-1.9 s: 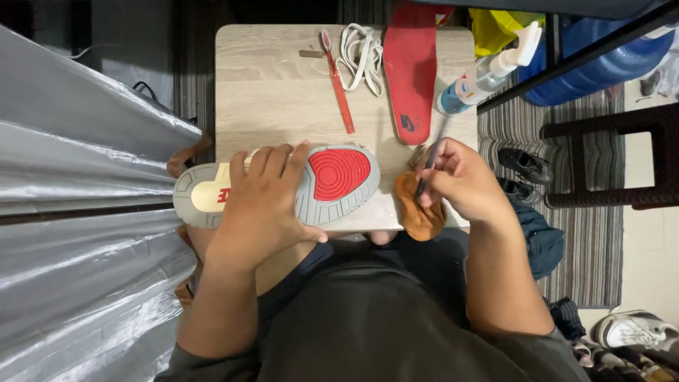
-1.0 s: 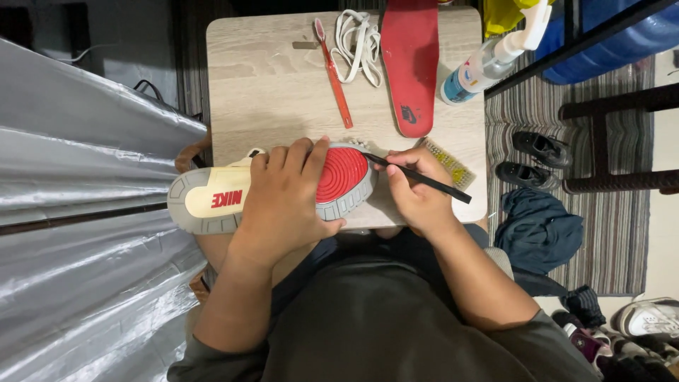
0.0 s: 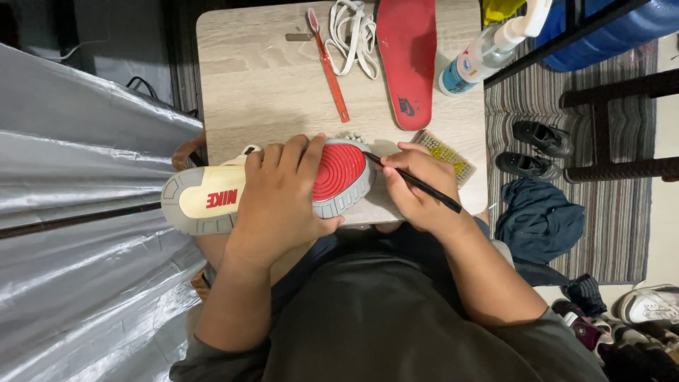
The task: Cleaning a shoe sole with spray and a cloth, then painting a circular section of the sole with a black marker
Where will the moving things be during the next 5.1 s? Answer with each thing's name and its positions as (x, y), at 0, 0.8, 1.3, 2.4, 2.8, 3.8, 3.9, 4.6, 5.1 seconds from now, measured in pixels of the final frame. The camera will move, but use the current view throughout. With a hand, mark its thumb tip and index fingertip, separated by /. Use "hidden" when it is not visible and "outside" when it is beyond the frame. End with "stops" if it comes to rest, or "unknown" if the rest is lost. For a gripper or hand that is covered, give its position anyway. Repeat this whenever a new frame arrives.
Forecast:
thin black marker-like tool: (414, 181) (409, 195) (418, 184) (419, 167) (437, 156) (439, 161) (432, 155) (403, 136) (394, 141)
orange cloth: hidden hidden hidden (418, 220) (417, 204) (418, 201) (416, 201) stops
right hand: (385, 167)/(381, 165) (384, 181)/(382, 181) (385, 170)/(384, 176) (387, 159)/(381, 156) (408, 149)/(398, 151) (409, 156)/(400, 166) (408, 152)/(393, 149) (377, 138)/(373, 137) (371, 143)/(365, 144)

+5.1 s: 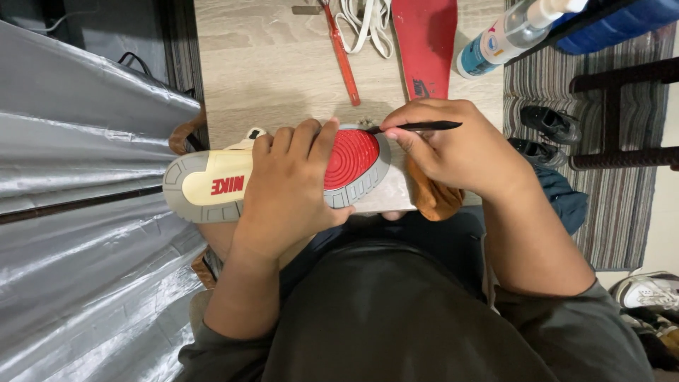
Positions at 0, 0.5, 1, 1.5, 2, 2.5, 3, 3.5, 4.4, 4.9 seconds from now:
thin black marker-like tool: (415, 126) (430, 142) (417, 133) (428, 140) (431, 150) (430, 146) (426, 154) (417, 130) (427, 135) (429, 160)
orange cloth: (434, 195) (432, 205) (436, 200) (432, 204) (431, 208) (432, 207) (435, 203) (438, 199) (438, 202) (434, 215)
right hand: (389, 128)/(382, 129) (405, 134)/(402, 146) (388, 128)/(388, 133) (402, 139)/(401, 145) (399, 152)/(402, 154) (401, 143)/(409, 155) (396, 154)/(397, 155) (386, 140)/(384, 139) (398, 134)/(397, 144) (397, 155)/(405, 166)

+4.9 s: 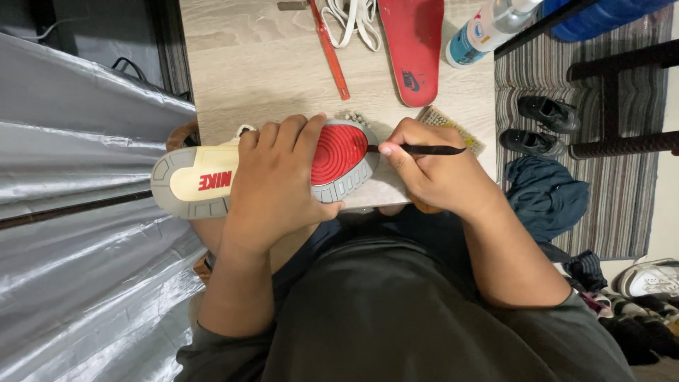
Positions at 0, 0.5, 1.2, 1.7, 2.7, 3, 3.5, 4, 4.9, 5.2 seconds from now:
thin black marker-like tool: (417, 150) (415, 139) (396, 126) (406, 128) (405, 141) (412, 129) (449, 143) (428, 126) (407, 116) (427, 128)
orange cloth: (424, 205) (424, 201) (426, 190) (426, 193) (420, 201) (423, 196) (422, 183) (424, 180) (449, 178) (455, 182)
left hand: (340, 206)/(321, 118) (339, 206)/(321, 119) (340, 206)/(318, 114) (341, 205)/(319, 115) (341, 204)/(318, 116) (342, 207)/(315, 113) (351, 215)/(307, 108) (349, 212)/(312, 115) stops
right hand: (384, 146)/(394, 157) (384, 136)/(392, 148) (362, 141)/(364, 133) (372, 130)/(385, 142) (372, 136)/(385, 147) (377, 130)/(380, 127) (416, 138)/(418, 134) (399, 124)/(394, 128) (382, 113)/(388, 130) (399, 117)/(415, 137)

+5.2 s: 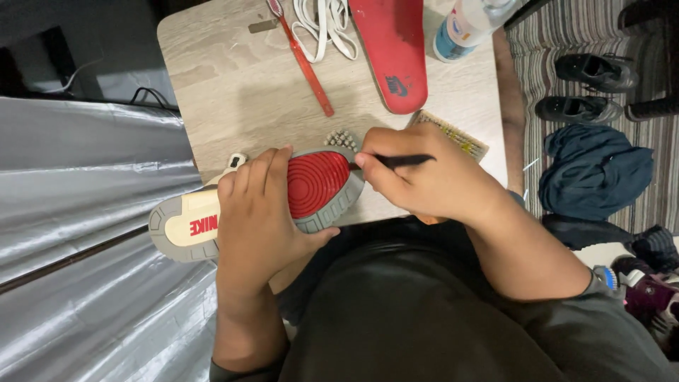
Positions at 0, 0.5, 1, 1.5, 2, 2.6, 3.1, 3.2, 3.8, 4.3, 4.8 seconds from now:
Nike sneaker with grey and red sole: (257, 207) (255, 210) (251, 210) (250, 211) (251, 210) (249, 212) (248, 213) (248, 213) (246, 215) (244, 216) (242, 218)
thin black marker-like tool: (395, 161) (353, 140) (359, 132) (380, 145) (396, 147) (376, 152) (370, 168) (372, 167) (392, 165) (387, 173) (365, 214)
orange cloth: (430, 219) (427, 213) (415, 213) (410, 218) (399, 203) (382, 200) (374, 210) (374, 212) (383, 213) (380, 219) (376, 228)
left hand: (337, 237)/(287, 150) (337, 235)/(288, 151) (334, 236)/(286, 155) (333, 244)/(285, 155) (336, 241)/(285, 157) (333, 238)/(285, 158) (332, 238)/(285, 158) (335, 237)/(284, 158) (336, 238)/(282, 160) (334, 241)/(280, 163) (332, 242)/(278, 165)
right hand: (361, 154)/(384, 171) (330, 161)/(346, 165) (329, 149)/(354, 159) (345, 158)/(347, 165) (359, 161)/(362, 163) (342, 170)/(341, 167) (336, 182)/(335, 181) (337, 180)/(336, 180) (362, 164)/(360, 165) (352, 182)/(356, 171) (329, 230)/(333, 210)

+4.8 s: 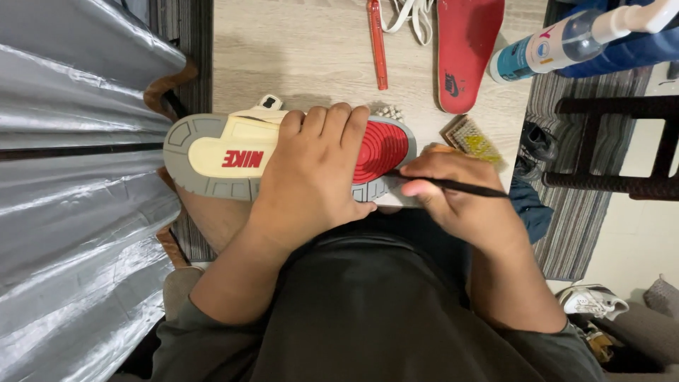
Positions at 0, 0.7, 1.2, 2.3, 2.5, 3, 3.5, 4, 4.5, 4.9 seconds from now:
thin black marker-like tool: (448, 184) (450, 164) (449, 161) (460, 168) (444, 198) (452, 190) (451, 174) (455, 162) (449, 164) (458, 169)
orange cloth: (442, 202) (436, 213) (439, 216) (446, 216) (458, 162) (451, 156) (447, 189) (444, 219) stops
right hand: (405, 192)/(404, 174) (411, 164)/(412, 170) (409, 157)/(416, 173) (420, 164)/(424, 169) (401, 190)/(405, 194) (412, 181)/(412, 185) (407, 167)/(418, 182) (417, 156)/(429, 171) (408, 159)/(410, 178) (421, 159)/(427, 171)

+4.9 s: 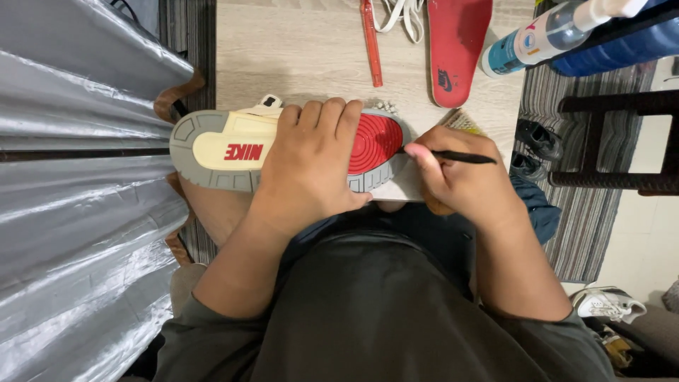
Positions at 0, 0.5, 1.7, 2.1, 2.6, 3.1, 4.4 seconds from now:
thin black marker-like tool: (448, 155) (433, 174) (425, 177) (449, 150) (453, 146) (451, 143) (435, 149)
orange cloth: (437, 204) (450, 148) (451, 154) (435, 215) (438, 221) stops
right hand: (412, 147)/(419, 159) (396, 163)/(397, 177) (388, 166)/(401, 180) (421, 136)/(421, 153) (426, 136)/(426, 154) (426, 134)/(424, 148) (408, 140)/(417, 153)

